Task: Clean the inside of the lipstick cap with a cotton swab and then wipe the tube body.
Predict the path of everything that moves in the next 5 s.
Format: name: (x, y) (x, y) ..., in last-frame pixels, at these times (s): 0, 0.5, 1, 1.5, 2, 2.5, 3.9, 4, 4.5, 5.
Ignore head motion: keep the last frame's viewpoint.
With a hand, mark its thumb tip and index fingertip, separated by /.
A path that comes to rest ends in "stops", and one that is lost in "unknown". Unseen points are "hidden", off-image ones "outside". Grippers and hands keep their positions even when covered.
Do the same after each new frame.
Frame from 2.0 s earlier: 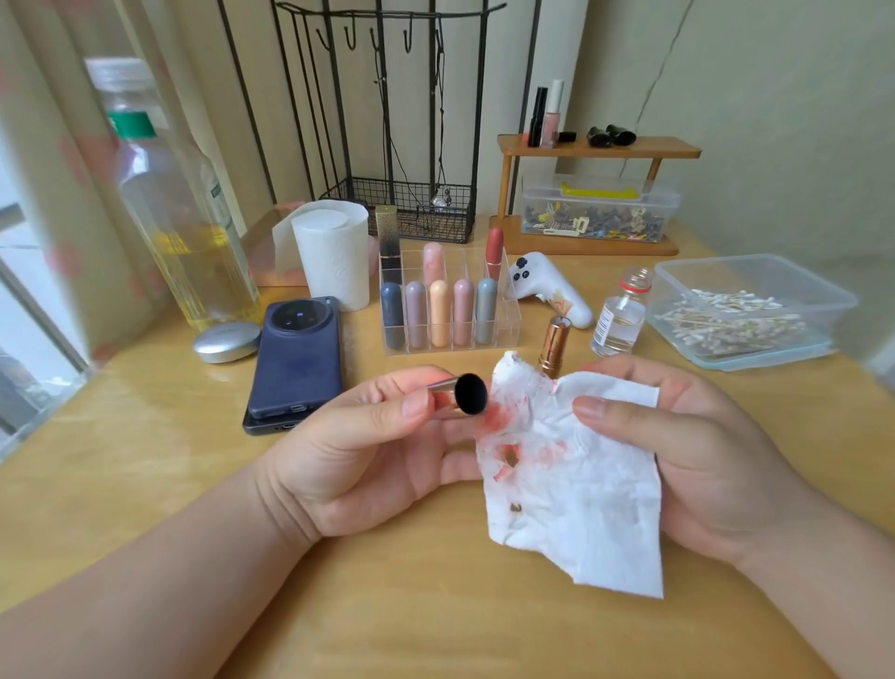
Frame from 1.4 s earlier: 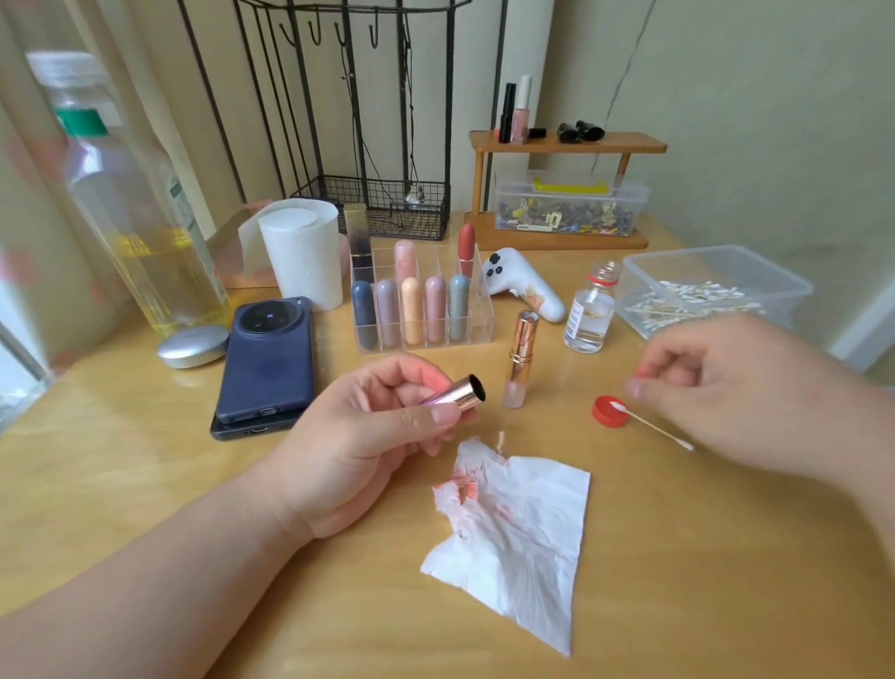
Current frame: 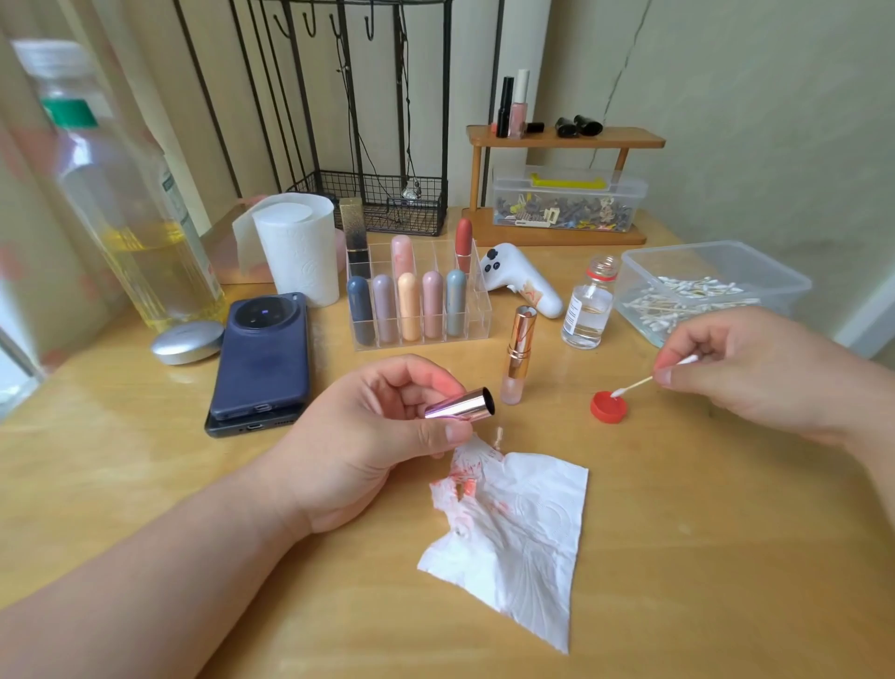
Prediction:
pink metallic lipstick cap: (460, 407) (465, 399) (475, 405) (480, 410) (478, 413) (481, 411) (484, 423) stops
cotton swab: (653, 377) (654, 382) (648, 352) (562, 399) (555, 408) (548, 402) (534, 429) (533, 417) stops
left hand: (463, 439)/(462, 403) (462, 417)/(468, 405) (472, 435)/(478, 404) (474, 431)/(483, 410) (470, 431)/(480, 414) (475, 430)/(485, 414) (469, 426)/(486, 417) (471, 422)/(481, 424) (465, 422)/(479, 410) (474, 429)/(478, 413)
right hand: (649, 375)/(654, 375) (645, 368)/(672, 395) (649, 366)/(662, 369) (555, 399)/(576, 409) (557, 412)/(557, 420) (560, 410)/(560, 430) (546, 431)/(553, 454) (547, 421)/(553, 444) (544, 416)/(552, 441) (546, 420)/(554, 448)

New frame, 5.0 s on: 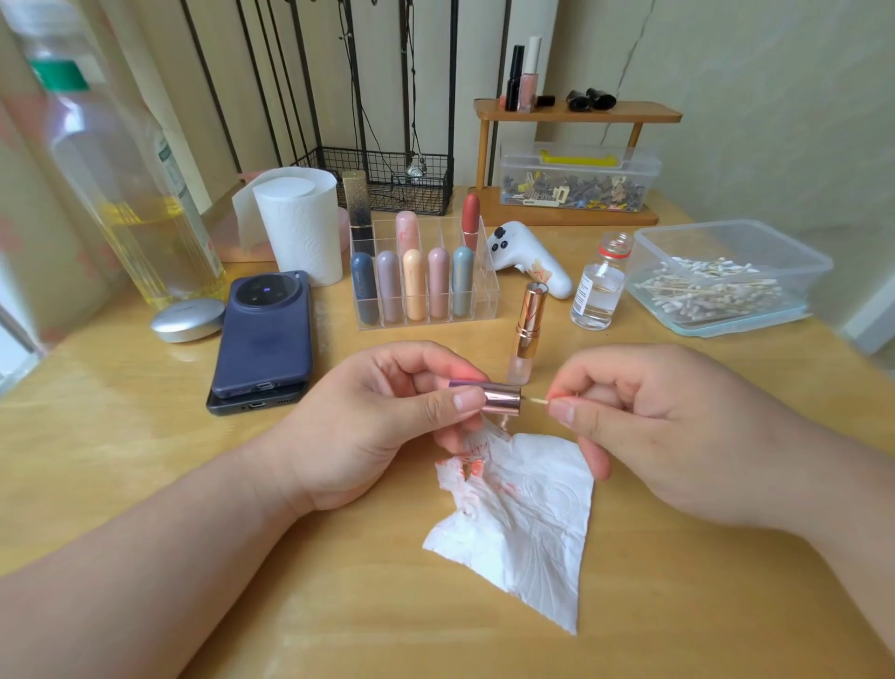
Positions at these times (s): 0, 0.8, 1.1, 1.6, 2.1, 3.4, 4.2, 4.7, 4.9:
pink metallic lipstick cap: (488, 396) (494, 404) (486, 400) (483, 394) (486, 396) (461, 361) (461, 363) (449, 349) (462, 363)
stained white tissue: (517, 515) (517, 515) (517, 515) (517, 515) (517, 515) (517, 515) (517, 515) (506, 542) (551, 501)
cotton swab: (544, 400) (539, 401) (548, 425) (558, 415) (555, 427) (653, 412) (652, 417) (639, 406) hidden
left hand: (482, 407)/(487, 392) (483, 414)/(492, 399) (480, 408)/(485, 391) (485, 402)/(484, 387) (479, 397)/(485, 387) (464, 398)/(433, 374) (466, 399)/(429, 381) (459, 384)/(465, 346) (459, 407)/(471, 377)
right hand: (557, 400)/(565, 428) (552, 395)/(540, 429) (554, 419)/(554, 453) (562, 412)/(563, 445) (557, 429)/(556, 448) (643, 417)/(667, 432) (621, 421)/(665, 428) (473, 500)/(507, 455) (520, 479)/(523, 463)

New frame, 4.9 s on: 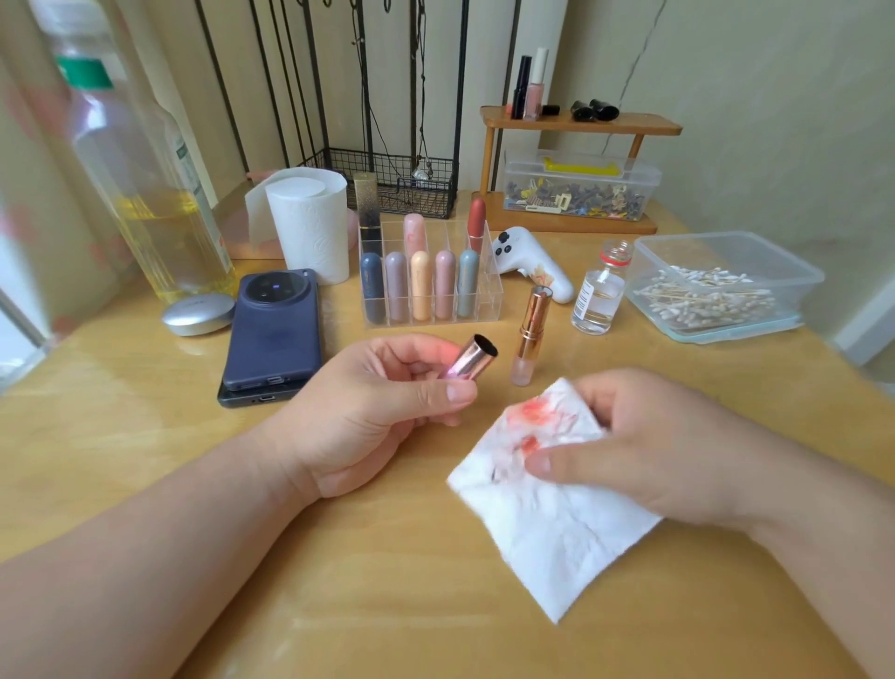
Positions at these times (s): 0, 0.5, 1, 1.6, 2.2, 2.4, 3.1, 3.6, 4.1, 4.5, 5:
pink metallic lipstick cap: (470, 361) (501, 418) (516, 440) (499, 397) (498, 398) (492, 393) (512, 374) (500, 389) (520, 379) stops
stained white tissue: (552, 494) (604, 431) (595, 475) (591, 408) (580, 421) (570, 416) (567, 411) (581, 411) (593, 398) stops
left hand: (466, 403)/(478, 375) (501, 472)/(511, 427) (501, 476)/(507, 433) (504, 428)/(510, 412) (496, 419)/(504, 419) (491, 419)/(499, 408) (496, 365)/(498, 416) (502, 352)/(489, 440) (501, 351)/(498, 428) (510, 367)/(500, 425) (509, 364)/(525, 425)
right hand: (523, 473)/(526, 458) (604, 415)/(542, 389) (548, 426)/(535, 423) (550, 395)/(552, 390) (524, 428)/(526, 409) (508, 420)/(534, 405) (520, 402)/(563, 394) (506, 417)/(558, 412) (527, 407)/(583, 392) (534, 405)/(588, 368) (531, 401)/(584, 375)

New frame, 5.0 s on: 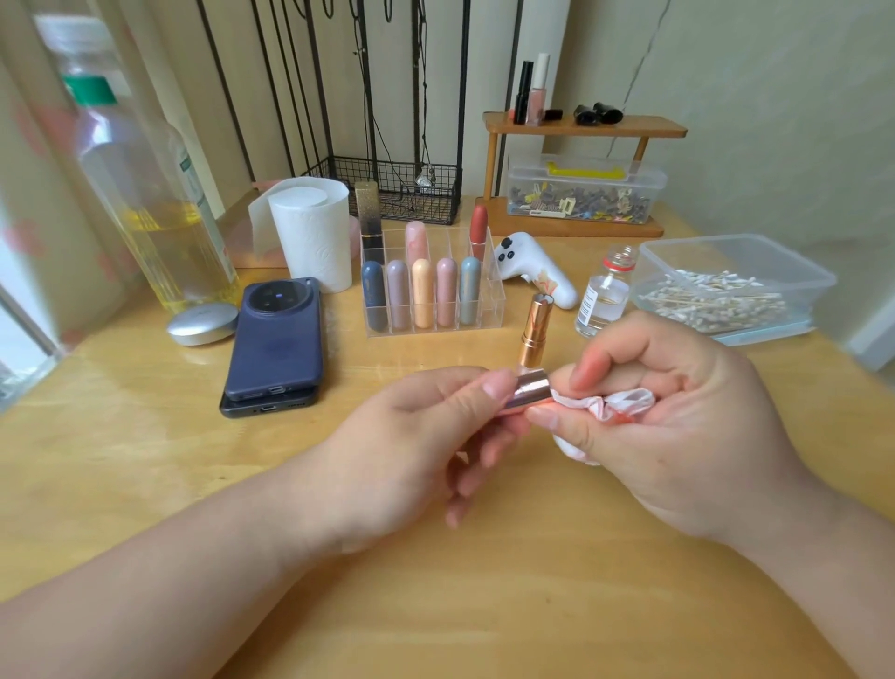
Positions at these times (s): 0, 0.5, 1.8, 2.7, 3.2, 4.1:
pink metallic lipstick cap: (522, 392) (523, 407) (445, 379) stops
stained white tissue: (596, 407) (590, 420) (595, 434) (640, 424) (641, 394) (577, 404)
rose-gold lipstick tube with pink base: (533, 340) (533, 340) (533, 340) (532, 338) (520, 284) (511, 377)
left hand: (507, 375)/(524, 437) (513, 397)/(521, 434) (456, 388)/(441, 377) (543, 387)/(525, 295) (541, 347)/(522, 302) (512, 403)/(524, 392)
right hand: (530, 414)/(583, 388) (527, 426)/(572, 409) (570, 380)/(531, 376) (611, 371)/(644, 360) (620, 334)/(663, 330) (593, 320)/(521, 325)

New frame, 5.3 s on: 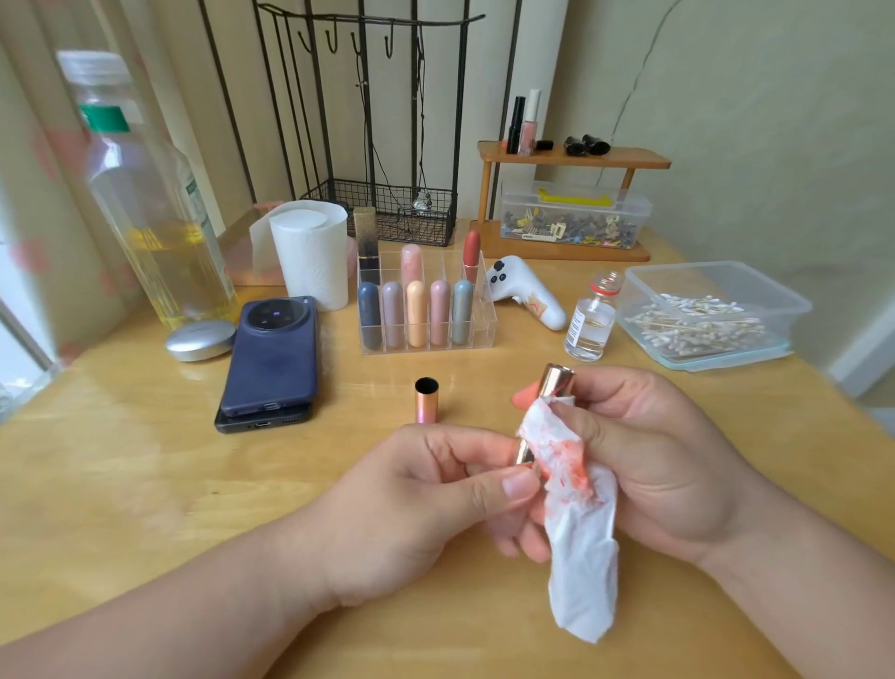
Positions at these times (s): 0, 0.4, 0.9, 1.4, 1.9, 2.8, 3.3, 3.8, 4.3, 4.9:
stained white tissue: (576, 511) (538, 479) (558, 477) (537, 479) (563, 498) (591, 494) (560, 478) (571, 501) (596, 507) (587, 493)
rose-gold lipstick tube with pink base: (534, 435) (503, 410) (508, 406) (523, 423) (522, 432) (524, 424) (514, 406) (526, 421) (528, 435) (529, 434)
left hand: (541, 473)/(563, 498) (518, 456)/(508, 426) (518, 442)/(520, 433) (532, 453)/(540, 473) (529, 470)/(526, 491) (524, 456)/(542, 510) (515, 439)/(519, 490) (540, 468)/(543, 516) (532, 471)/(551, 536) (520, 462)/(534, 514)
right hand: (544, 420)/(511, 425) (512, 409)/(521, 386) (529, 405)/(523, 386) (532, 401)/(501, 406) (535, 406)/(501, 429) (526, 402)/(507, 441) (573, 416)/(510, 413) (549, 404)/(509, 416) (540, 396)/(521, 430) (543, 402)/(523, 423)

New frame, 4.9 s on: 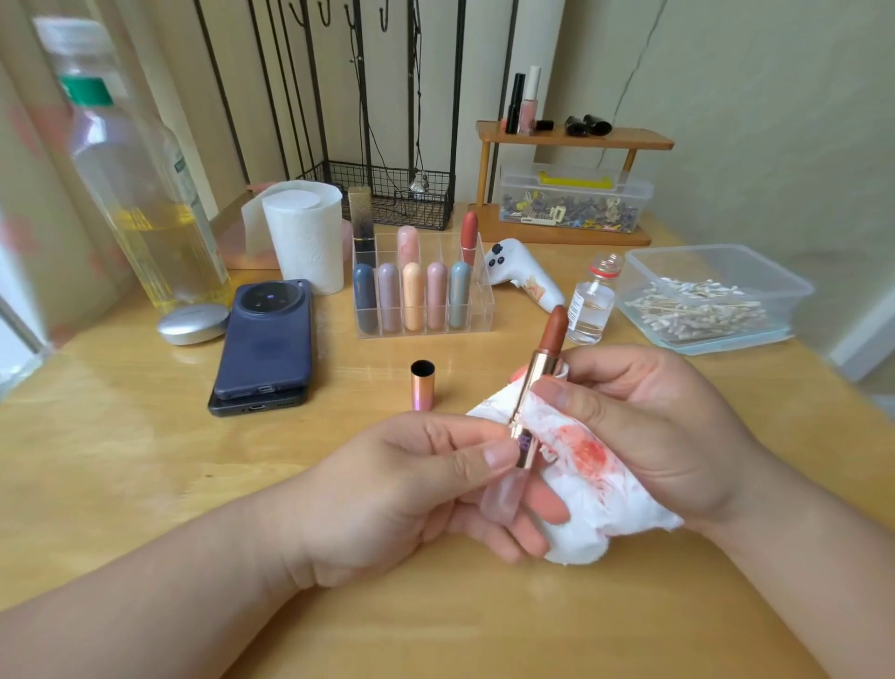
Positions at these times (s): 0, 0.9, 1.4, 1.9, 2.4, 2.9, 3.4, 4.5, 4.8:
stained white tissue: (585, 473) (556, 475) (552, 479) (574, 471) (588, 476) (577, 467) (561, 460) (570, 447) (578, 442)
left hand: (516, 443)/(531, 496) (529, 455)/(528, 484) (531, 476)/(509, 466) (529, 444)/(519, 491) (521, 435)/(542, 499) (536, 456)/(513, 475) (535, 457)/(519, 467) (539, 475)/(523, 467) (543, 472)/(549, 477)
right hand: (540, 381)/(520, 404) (570, 382)/(539, 395) (565, 393)/(531, 394) (561, 384)/(523, 385) (555, 380)/(520, 389) (560, 375)/(521, 379) (557, 363)/(508, 366) (553, 371)/(491, 383) (561, 365)/(498, 380)

